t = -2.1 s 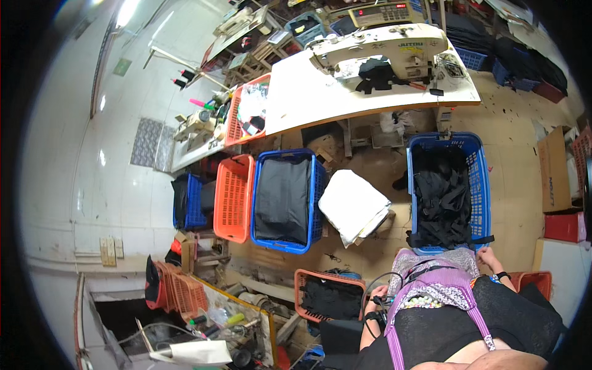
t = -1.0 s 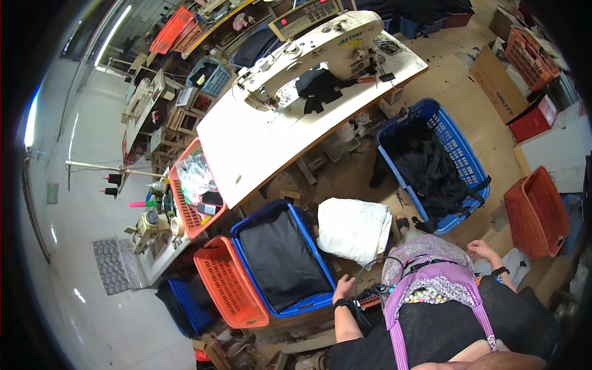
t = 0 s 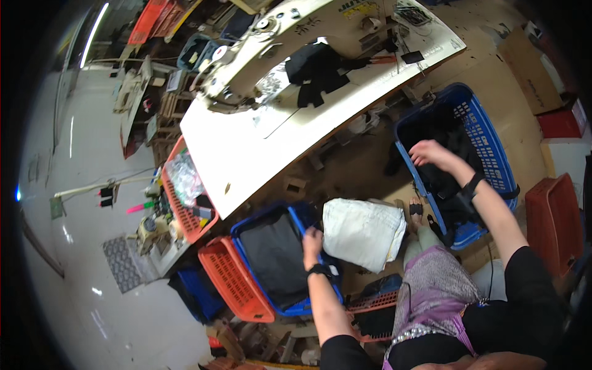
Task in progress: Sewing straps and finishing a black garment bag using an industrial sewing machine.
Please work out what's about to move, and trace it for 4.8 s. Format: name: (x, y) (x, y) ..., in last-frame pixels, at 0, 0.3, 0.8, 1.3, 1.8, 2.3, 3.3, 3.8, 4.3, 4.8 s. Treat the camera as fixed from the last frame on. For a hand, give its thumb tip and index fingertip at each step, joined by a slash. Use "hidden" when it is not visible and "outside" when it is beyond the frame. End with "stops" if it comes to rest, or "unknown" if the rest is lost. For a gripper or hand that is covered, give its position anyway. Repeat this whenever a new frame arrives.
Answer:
small black strap piece: (392, 164) (392, 164) (392, 164) (391, 171) (389, 180) hidden hidden hidden hidden hidden
left hand: (321, 230)/(315, 228) (359, 224)/(343, 215) (352, 229)/(339, 219) (354, 230)/(341, 219) (353, 221)/(341, 212) unknown
right hand: (414, 151)/(411, 153) (394, 187)/(393, 186) (394, 195)/(394, 191) (405, 194)/(404, 197) (387, 190)/(387, 184) (494, 196)/(497, 186) (449, 247)/(446, 235) (480, 226)/(479, 219) (488, 235)/(486, 235) (472, 217)/(471, 216)

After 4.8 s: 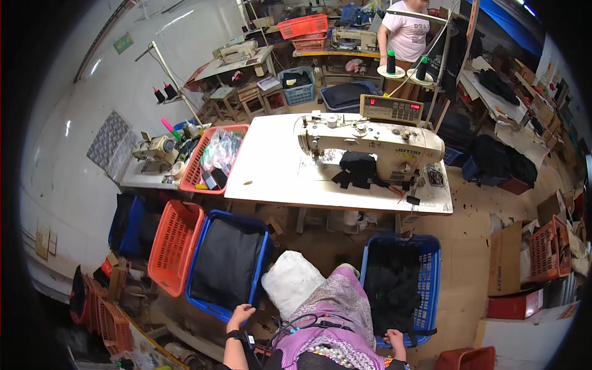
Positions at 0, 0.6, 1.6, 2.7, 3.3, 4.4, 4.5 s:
left hand: (254, 310)/(249, 305) (276, 220)/(265, 209) (278, 189)/(275, 176) (265, 180)/(269, 171) (284, 175)/(286, 167) (216, 248)/(205, 249) (216, 253)/(205, 255)
right hand: (387, 331)/(386, 331) (371, 289)/(371, 288) (355, 267)/(354, 268) (302, 307)/(303, 308) (315, 285)/(318, 284) (338, 207)/(337, 203) (334, 204)/(333, 199)

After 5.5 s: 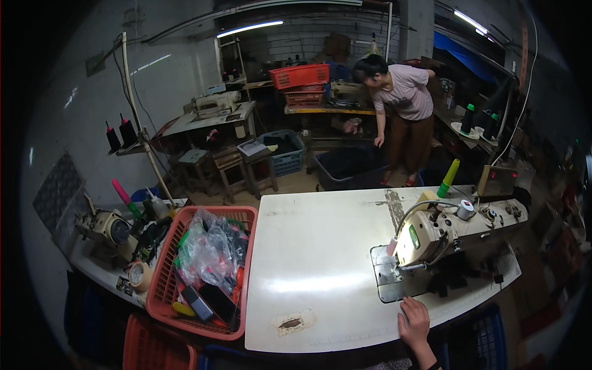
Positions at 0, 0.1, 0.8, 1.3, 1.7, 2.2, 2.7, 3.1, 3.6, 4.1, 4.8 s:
right hand: (400, 316)/(403, 305) (401, 316)/(404, 305) (401, 315)/(403, 304) (407, 307)/(407, 296) (406, 301)/(405, 291) (405, 301)/(404, 290) (405, 299)/(404, 289) (405, 298)/(404, 289) (402, 305)/(402, 295) stops

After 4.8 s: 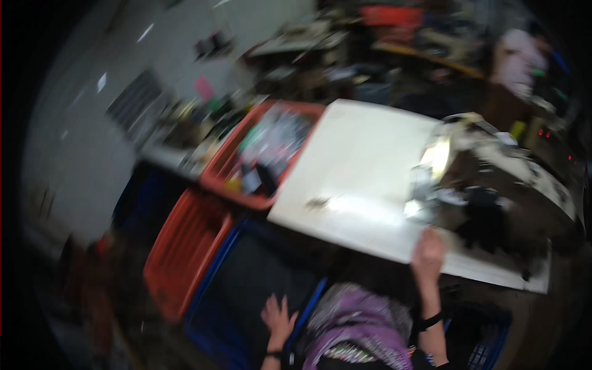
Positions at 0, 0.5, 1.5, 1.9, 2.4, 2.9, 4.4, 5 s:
black GODREAM garment bag: (257, 291) hidden hidden hidden (263, 277) (263, 277) (299, 187) (311, 190)
left hand: (292, 313)/(281, 298) (303, 272)/(295, 255) (275, 266)/(261, 257) (231, 305)/(216, 303) (229, 310)/(210, 310) (227, 317)/(219, 319) (332, 209)/(332, 188) (366, 230)/(367, 208)
right hand: (417, 245)/(423, 232) (397, 248)/(403, 237) (393, 323)/(397, 318) (416, 277)/(425, 264) (408, 275)/(419, 248) (438, 253)/(449, 242) (442, 256)/(447, 245) (386, 247)/(389, 234)

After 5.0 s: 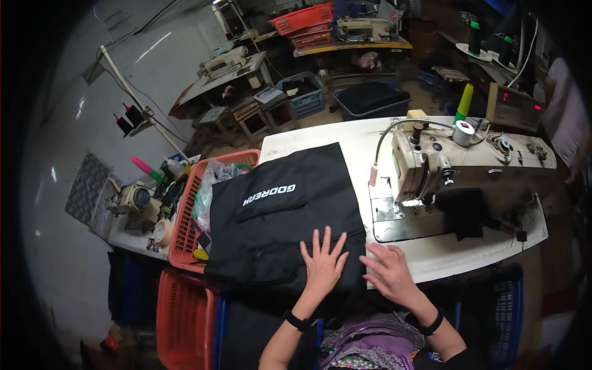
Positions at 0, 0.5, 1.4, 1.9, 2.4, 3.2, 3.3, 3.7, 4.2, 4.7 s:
black GODREAM garment bag: (282, 227) (299, 222) (306, 207) (314, 199) (314, 196) (297, 213) (302, 213) (302, 213) (309, 213) (309, 213)
left hand: (348, 256)/(342, 234) (364, 268)/(365, 244) (366, 255)/(366, 233) (366, 252)/(365, 231) (364, 248)/(365, 228) (365, 244)/(363, 225) (367, 245)/(365, 227) (301, 288)/(302, 278) (317, 365)/(323, 367) (392, 285)/(393, 286)
right hand: (374, 273)/(372, 260) (377, 271)/(381, 258) (379, 258)/(387, 261) (374, 260)/(384, 265) (367, 268)/(381, 271) (371, 262)/(379, 240) (375, 264)/(383, 242) (379, 264)/(387, 241) (434, 303)/(435, 301) (409, 349)/(408, 349)

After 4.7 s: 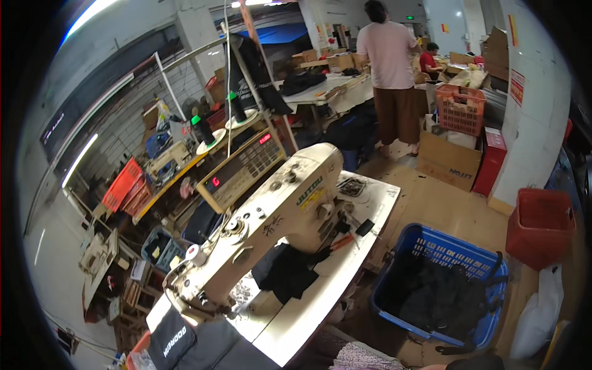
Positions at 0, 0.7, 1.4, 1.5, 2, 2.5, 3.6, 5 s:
left hand: (325, 345)/(328, 344) (326, 346)/(326, 340) outside outside outside outside outside outside
right hand: (401, 359)/(401, 359) (410, 357)/(410, 357) (379, 336)/(377, 337) (379, 338)/(377, 338) (379, 338)/(379, 337) (380, 340)/(380, 338) (381, 340)/(382, 339) (377, 337)/(377, 336)

